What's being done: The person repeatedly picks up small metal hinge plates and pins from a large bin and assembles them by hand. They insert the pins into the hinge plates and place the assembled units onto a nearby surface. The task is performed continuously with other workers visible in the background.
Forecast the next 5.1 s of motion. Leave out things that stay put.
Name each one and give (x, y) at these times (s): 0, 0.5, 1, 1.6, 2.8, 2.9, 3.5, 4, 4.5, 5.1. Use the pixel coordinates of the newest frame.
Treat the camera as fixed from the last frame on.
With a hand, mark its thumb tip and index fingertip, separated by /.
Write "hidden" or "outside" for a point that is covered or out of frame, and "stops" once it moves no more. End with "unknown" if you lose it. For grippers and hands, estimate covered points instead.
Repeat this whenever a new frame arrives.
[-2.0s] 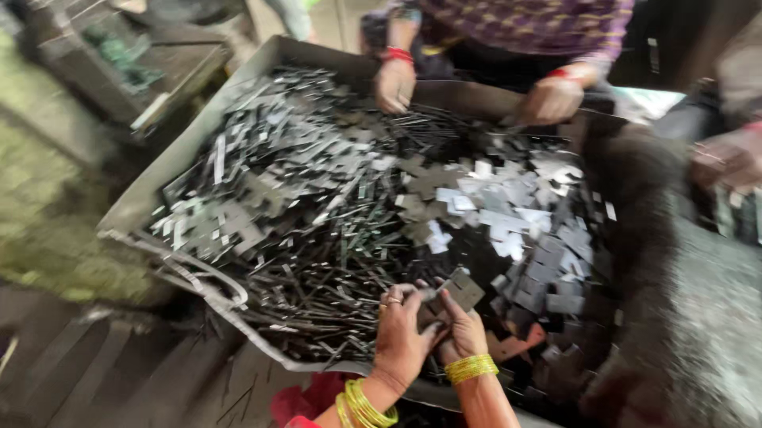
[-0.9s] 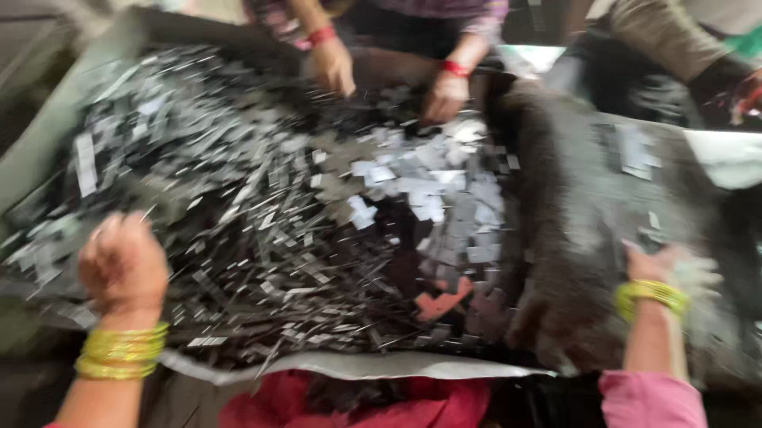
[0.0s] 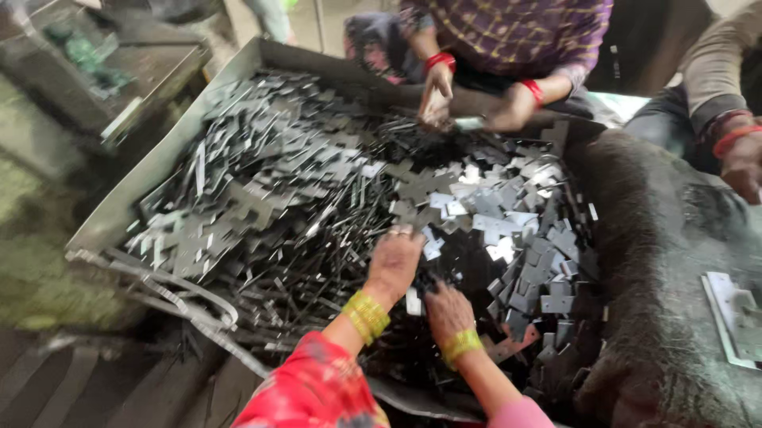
notched metal hinge plate: (416, 302) (513, 340) (466, 345) (409, 330) (710, 326) (710, 326) (710, 326) (710, 326) hidden hidden
notched metal hinge plate: hidden (405, 267) (443, 320) (401, 325) (715, 326) (715, 326) (715, 326) (715, 326) hidden hidden
notched metal hinge plate: hidden hidden hidden hidden (445, 343) (435, 325) (412, 258) (578, 354) (490, 349) (424, 311)
notched metal hinge plate: hidden hidden hidden hidden hidden hidden hidden hidden (388, 280) (409, 323)
thin metal hinge pin: hidden hidden hidden hidden hidden hidden (351, 280) (561, 352) (469, 353) hidden
left hand: (414, 249)/(415, 243) (411, 274)/(400, 262) (451, 282)/(447, 276) (384, 345)/(388, 330) (437, 373)/(449, 364) (424, 375)/(435, 365) (353, 290)/(359, 280) (504, 282)/(484, 284) (370, 280)/(357, 282) (433, 368)/(425, 344)
right hand: (434, 301)/(429, 297) (528, 320)/(510, 315) (478, 324)/(457, 317) (427, 311)/(433, 294) (487, 338)/(458, 335) (450, 331)/(434, 315) (424, 262)/(421, 257) (584, 334)/(575, 332) (491, 324)/(475, 317) (428, 308)/(403, 307)

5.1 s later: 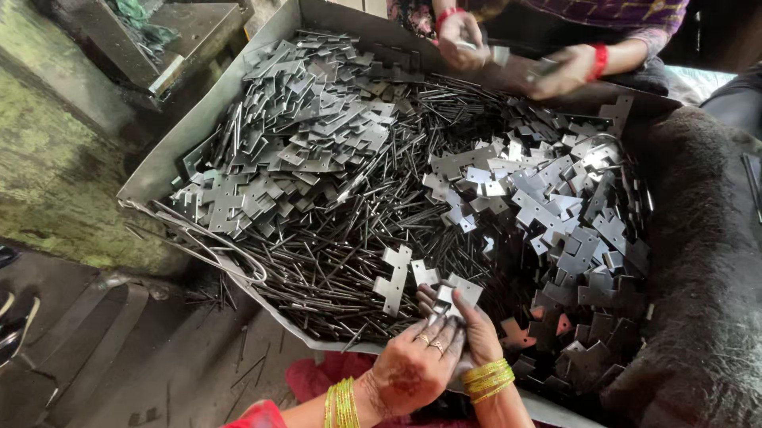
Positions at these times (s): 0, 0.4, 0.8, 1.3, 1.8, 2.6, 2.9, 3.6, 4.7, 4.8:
notched metal hinge plate: (458, 297) (437, 292) (478, 320) outside outside outside hidden hidden hidden hidden
notched metal hinge plate: (443, 309) (418, 311) (476, 319) outside outside outside hidden hidden hidden hidden
notched metal hinge plate: (393, 279) (393, 279) (393, 279) (393, 279) (393, 279) (393, 279) (393, 279) (393, 279) (405, 289) (438, 295)
notched metal hinge plate: hidden hidden hidden hidden (424, 293) (503, 269) (506, 310) (496, 294) hidden hidden
notched metal hinge plate: hidden hidden hidden hidden (404, 280) (411, 302) (426, 305) (472, 316) hidden hidden
left hand: (464, 357)/(457, 331) (416, 309)/(417, 302) (387, 234)/(384, 229) (352, 252)/(337, 220) (421, 271)/(417, 261) (412, 288)/(413, 276) (417, 306)/(422, 300) (472, 309)/(456, 284) (394, 278)/(379, 267) (427, 286)/(418, 284)
right hand: (462, 293)/(435, 289) (439, 287)/(448, 264) (483, 326)/(485, 308) outside (445, 312)/(431, 276) (491, 264)/(493, 269) (507, 292)/(503, 286) (483, 292)/(478, 281) (650, 289)/(693, 266) (557, 317)/(579, 283)

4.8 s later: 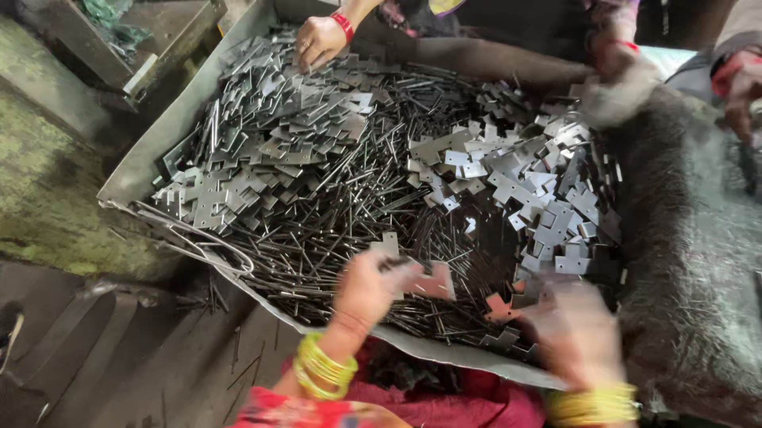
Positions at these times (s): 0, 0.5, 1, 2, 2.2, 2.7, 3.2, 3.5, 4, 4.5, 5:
notched metal hinge plate: (426, 281) (451, 258) (468, 266) (461, 286) (414, 307) (477, 322) outside (753, 297) stops
notched metal hinge plate: (387, 246) (387, 246) (399, 263) (434, 315) (392, 339) (473, 321) outside outside stops
notched metal hinge plate: hidden hidden hidden hidden hidden hidden (391, 208) (442, 320) (469, 284) (510, 328) (479, 321)
notched metal hinge plate: hidden hidden hidden hidden hidden hidden hidden hidden hidden (439, 228) (473, 299)
left hand: (417, 273)/(408, 273) (391, 262)/(371, 259) (402, 261)/(377, 240) (442, 312)/(428, 293) (424, 313)/(412, 308) (334, 218)/(338, 212) (353, 234)/(353, 234) (432, 313)/(431, 309) (436, 227)/(435, 217) (434, 242)/(433, 235) (474, 293)/(471, 272)
right hand: (546, 297)/(567, 263) (465, 260)/(465, 249) (465, 274)/(465, 268) (466, 266)/(441, 260) (444, 266)/(435, 265) (504, 329)/(505, 321) (745, 285)/outside (440, 329)/(428, 303) (483, 293)/(479, 282) (519, 301)/(507, 292) (497, 293)/(475, 284)

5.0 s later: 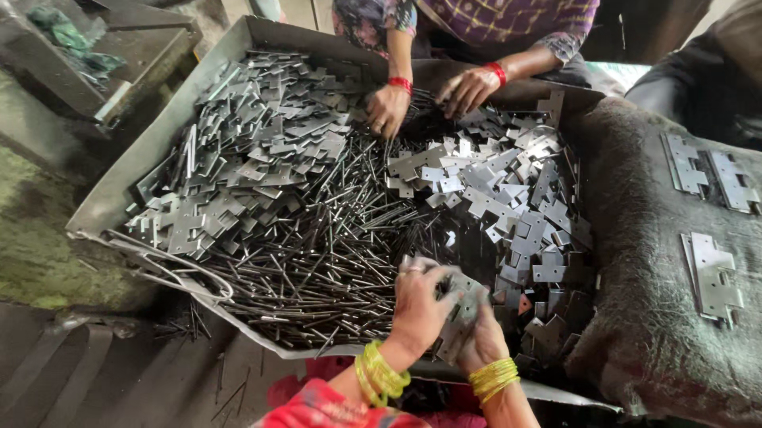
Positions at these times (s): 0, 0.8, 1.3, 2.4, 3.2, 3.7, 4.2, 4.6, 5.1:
notched metal hinge plate: (464, 321) (425, 325) (728, 274) (729, 291) (729, 291) hidden hidden hidden hidden
notched metal hinge plate: (455, 297) (422, 321) (736, 274) (741, 285) (741, 285) hidden hidden hidden hidden
notched metal hinge plate: hidden hidden hidden (435, 237) (467, 302) (430, 270) (396, 318) (693, 312) (735, 300)
notched metal hinge plate: hidden hidden (413, 287) hidden (422, 276) (409, 293) (394, 313) (700, 311) (742, 298)
left hand: (455, 291)/(452, 271) (328, 251)/(323, 255) (234, 225)/(233, 232) (409, 274)/(411, 274) (409, 275)/(404, 265) (413, 297)/(400, 280) (345, 253)/(346, 254) (282, 210)/(276, 192) (340, 249)/(329, 255)
right hand: (480, 292)/(460, 285) (436, 324)/(435, 313) (721, 281)/outside (437, 245)/(446, 244) (472, 276)/(464, 267) (427, 268)/(417, 265) (426, 319)/(420, 306) (702, 340)/(716, 325) (516, 303)/(528, 265)

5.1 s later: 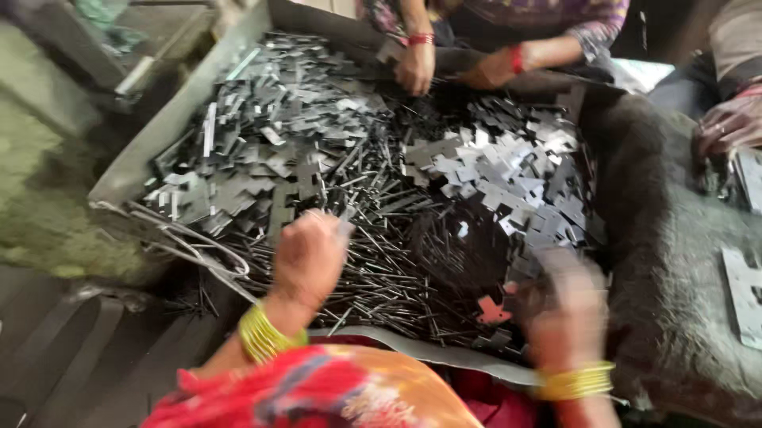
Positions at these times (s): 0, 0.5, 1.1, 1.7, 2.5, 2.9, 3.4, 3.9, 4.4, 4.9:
notched metal hinge plate: (343, 224) (463, 247) (436, 263) (463, 293) (517, 325) (481, 304) (463, 293) (457, 342) (585, 331) (734, 319)
notched metal hinge plate: hidden hidden hidden hidden (502, 236) (430, 256) (451, 276) (452, 337) (585, 328) (742, 319)
notched metal hinge plate: hidden hidden hidden (388, 281) (422, 260) (422, 260) (422, 260) (422, 260) (446, 257) (444, 286)
left hand: (354, 235)/(342, 240) (384, 261)/(380, 269) (532, 244)/(524, 247) (373, 266)/(378, 257) (499, 237)/(486, 239) (409, 243)/(413, 233) (451, 269)/(448, 249) (444, 316)/(444, 311) (426, 259)/(418, 252) (409, 248)/(409, 246)
right hand: (530, 298)/(545, 260) (459, 268)/(459, 256) (444, 279)/(447, 277) (460, 275)/(449, 274) (518, 315)/(514, 300) (476, 293)/(469, 281) (464, 280)/(452, 273) (482, 347)/(475, 320) unknown

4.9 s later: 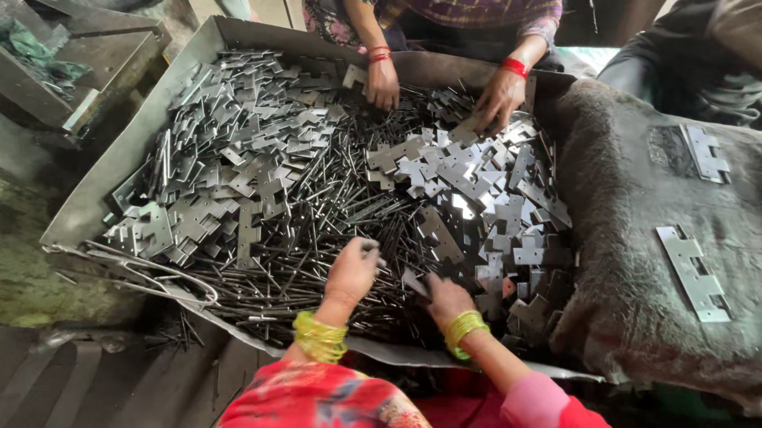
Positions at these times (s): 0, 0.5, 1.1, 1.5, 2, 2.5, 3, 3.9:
notched metal hinge plate: (416, 283) (417, 274) (452, 291) (432, 260) (393, 304) (717, 251) (669, 261) hidden
notched metal hinge plate: hidden hidden (376, 252) (415, 285) (393, 300) (736, 251) (688, 259) hidden
notched metal hinge plate: hidden hidden hidden hidden hidden (348, 222) (420, 260) (490, 304)
left hand: (379, 249)/(381, 247) (415, 235)/(408, 221) (375, 255)/(372, 243) (410, 285)/(399, 271) (347, 270)/(345, 264) (343, 235)/(295, 213) (346, 257)/(341, 248) (381, 273)/(388, 263)
right hand: (435, 299)/(429, 279) (432, 298)/(431, 287) (444, 269)/(439, 265) (423, 262)/(416, 260) (415, 313)/(414, 302) (648, 268)/(681, 250) (434, 262)/(434, 264) (492, 283)/(480, 276)

